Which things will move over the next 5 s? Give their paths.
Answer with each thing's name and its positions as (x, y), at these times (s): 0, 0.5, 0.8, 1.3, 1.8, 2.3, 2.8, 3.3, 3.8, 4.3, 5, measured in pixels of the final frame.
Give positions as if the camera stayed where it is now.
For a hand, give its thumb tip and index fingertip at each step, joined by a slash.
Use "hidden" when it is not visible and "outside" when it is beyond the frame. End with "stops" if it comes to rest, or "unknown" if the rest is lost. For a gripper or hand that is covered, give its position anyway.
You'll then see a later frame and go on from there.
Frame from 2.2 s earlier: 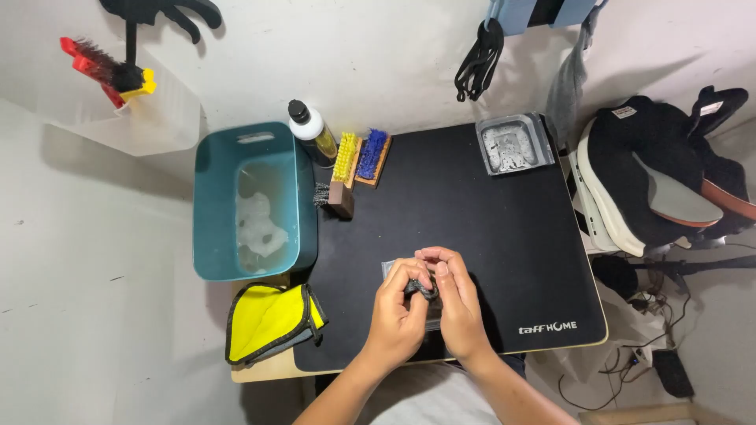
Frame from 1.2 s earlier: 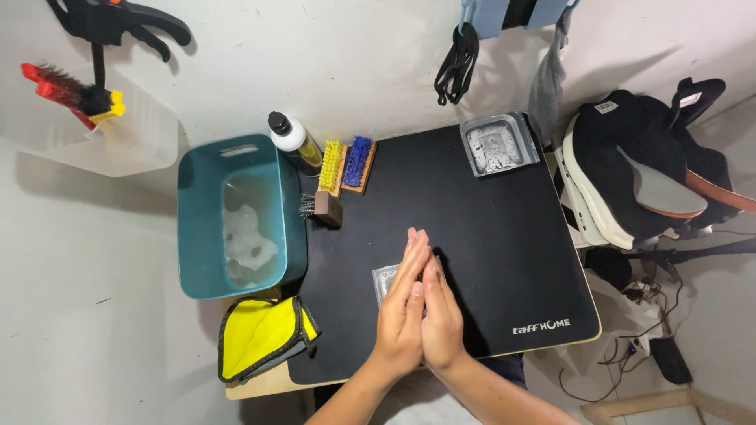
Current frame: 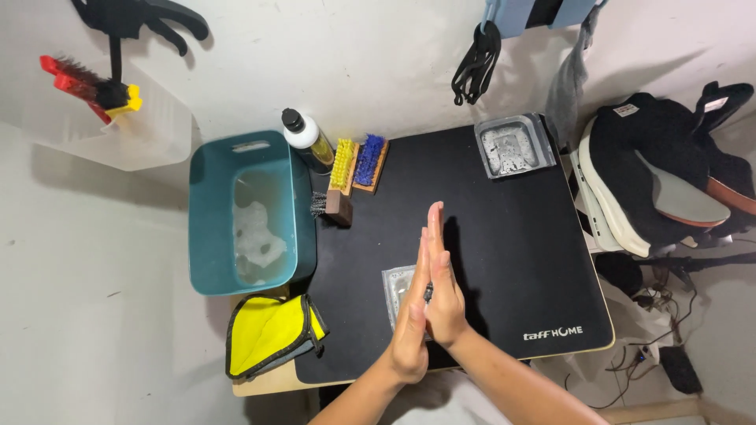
dark grey shoelace bundle: (428, 292) (425, 301) (420, 308) (424, 293) (421, 302) (418, 312) (427, 300) (420, 301) hidden hidden (407, 312)
left hand: (449, 305)/(454, 275) (453, 307)/(459, 274) (449, 291)/(451, 258) (437, 282)/(441, 247) (439, 295)/(440, 257) (438, 295)/(439, 254) (440, 292)/(441, 251) (435, 296)/(436, 252) (434, 316)/(436, 266) (450, 314)/(450, 261) (423, 292)/(426, 235)
right hand: (445, 256)/(436, 213) (441, 268)/(444, 216) (438, 272)/(427, 221) (447, 258)/(420, 232) (427, 284)/(435, 231) (431, 296)/(428, 241) (450, 268)/(440, 217) (437, 272)/(438, 209) (415, 313)/(421, 226) (443, 256)/(447, 219) (419, 322)/(410, 253)

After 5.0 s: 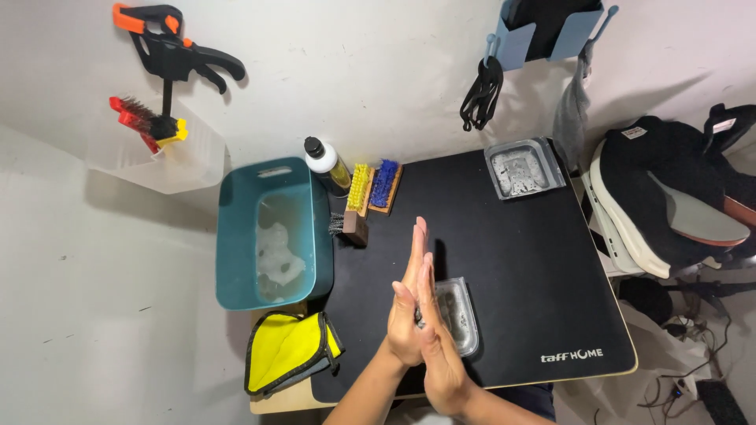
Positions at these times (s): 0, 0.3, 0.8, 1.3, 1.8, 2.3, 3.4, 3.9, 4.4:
dark grey shoelace bundle: (421, 321) (431, 313) (426, 318) (420, 323) (420, 305) (422, 326) (433, 302) (442, 319) hidden
left hand: (436, 302)/(438, 250) (452, 308)/(453, 255) (430, 283)/(433, 232) (438, 296)/(443, 239) (453, 335)/(458, 273) (436, 307)/(441, 245) (421, 303)/(432, 236) (430, 318)/(436, 247) (433, 333)/(442, 256)
right hand: (432, 329)/(423, 266) (446, 286)/(445, 232) (425, 320)/(415, 257) (437, 333)/(422, 260) (447, 283)/(449, 231) (431, 324)/(417, 268) (454, 281)/(458, 242) (463, 301)/(451, 233) (485, 244)/(471, 202)

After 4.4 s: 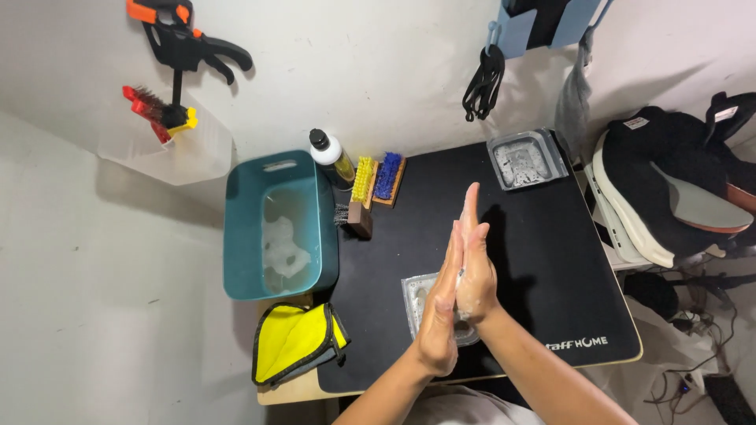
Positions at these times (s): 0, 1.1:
left hand: (438, 309)/(446, 238) (411, 280)/(429, 212)
right hand: (487, 225)/(473, 187) (482, 238)/(460, 205)

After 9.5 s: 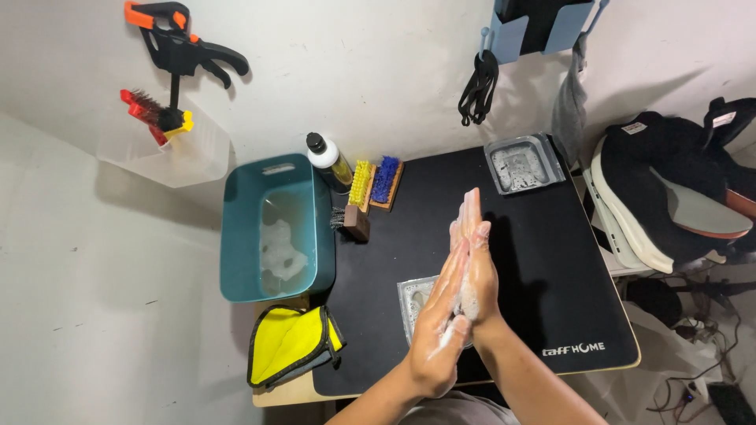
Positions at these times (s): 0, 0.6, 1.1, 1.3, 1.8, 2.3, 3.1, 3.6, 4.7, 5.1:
dark grey shoelace bundle: hidden hidden hidden (428, 306) (421, 286) (414, 267) (415, 260) (408, 276) hidden hidden
left hand: (460, 312)/(465, 251) (449, 284)/(449, 232) (435, 286)/(430, 236) (412, 264)/(406, 217) (423, 272)/(412, 228) (399, 244)/(393, 206) (418, 262)/(423, 239) (395, 277)/(405, 277) (419, 287)/(436, 233) (436, 313)/(456, 248)
right hand: (484, 229)/(475, 193) (460, 243)/(471, 198) (478, 270)/(464, 197) (454, 304)/(438, 226) (483, 230)/(472, 193) (461, 265)/(421, 242) (458, 260)/(428, 232) (463, 272)/(440, 239) (468, 285)/(462, 243) (472, 250)/(472, 211)

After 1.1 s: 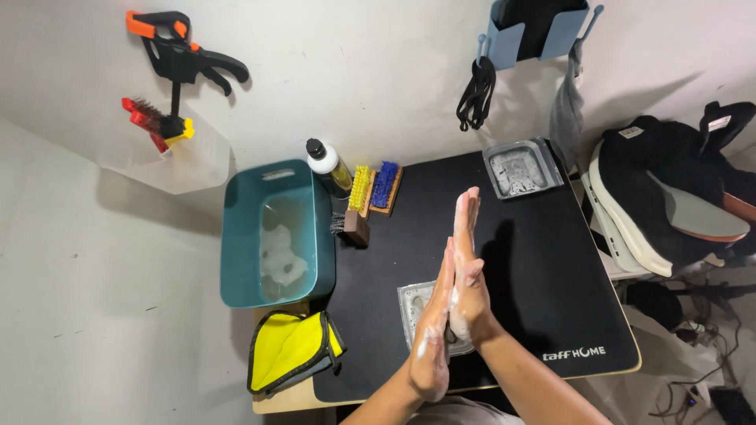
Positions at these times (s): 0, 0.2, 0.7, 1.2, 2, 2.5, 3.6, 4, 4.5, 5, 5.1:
dark grey shoelace bundle: hidden (427, 310) (420, 289) (413, 271) (414, 264) (407, 280) hidden hidden (437, 289) hidden hidden
left hand: (434, 289)/(429, 240) (411, 268)/(405, 221) (422, 276)/(410, 232) (398, 248)/(391, 210) (417, 266)/(422, 243) (394, 281)/(404, 281) (418, 290)/(434, 237) (434, 316)/(454, 252) (430, 265)/(425, 224) (399, 319)/(439, 240) (420, 340)/(447, 251)
right hand: (476, 274)/(463, 201) (453, 308)/(437, 230) (481, 234)/(471, 197) (460, 269)/(421, 246) (457, 264)/(427, 236) (462, 276)/(439, 243) (467, 289)/(460, 247) (470, 254)/(471, 215) (466, 269)/(478, 227) (460, 303)/(483, 255) (466, 284)/(491, 237)

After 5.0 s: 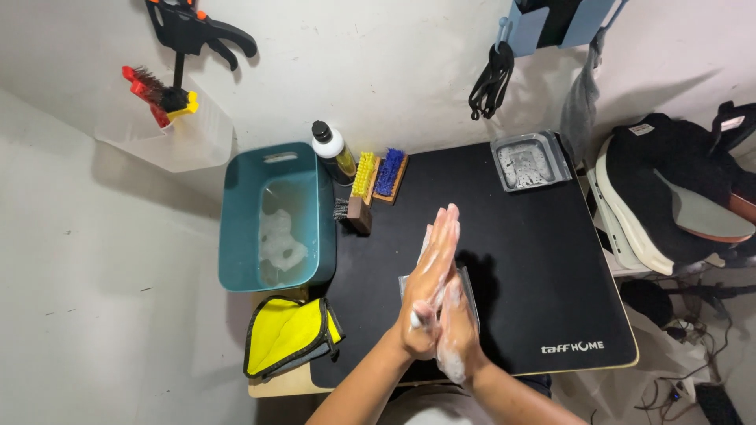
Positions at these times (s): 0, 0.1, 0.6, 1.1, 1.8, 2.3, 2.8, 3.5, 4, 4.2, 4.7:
left hand: (414, 308)/(454, 227) (436, 330)/(462, 239) (452, 295)/(468, 275) (414, 240)/(433, 289) (435, 253)/(441, 307) (425, 241)/(439, 293) (478, 291)/(486, 242) (411, 310)/(421, 249) (411, 307)/(423, 259) (407, 305)/(417, 257) (398, 300)/(415, 252)
right hand: (473, 293)/(495, 245) (479, 273)/(504, 227) (480, 229)/(488, 188) (466, 242)/(431, 233) (480, 255)/(453, 244) (467, 261)/(446, 251) (466, 277)/(450, 264) (459, 242)/(464, 294) (449, 243)/(466, 286) (444, 249)/(463, 291) (441, 246)/(456, 292)

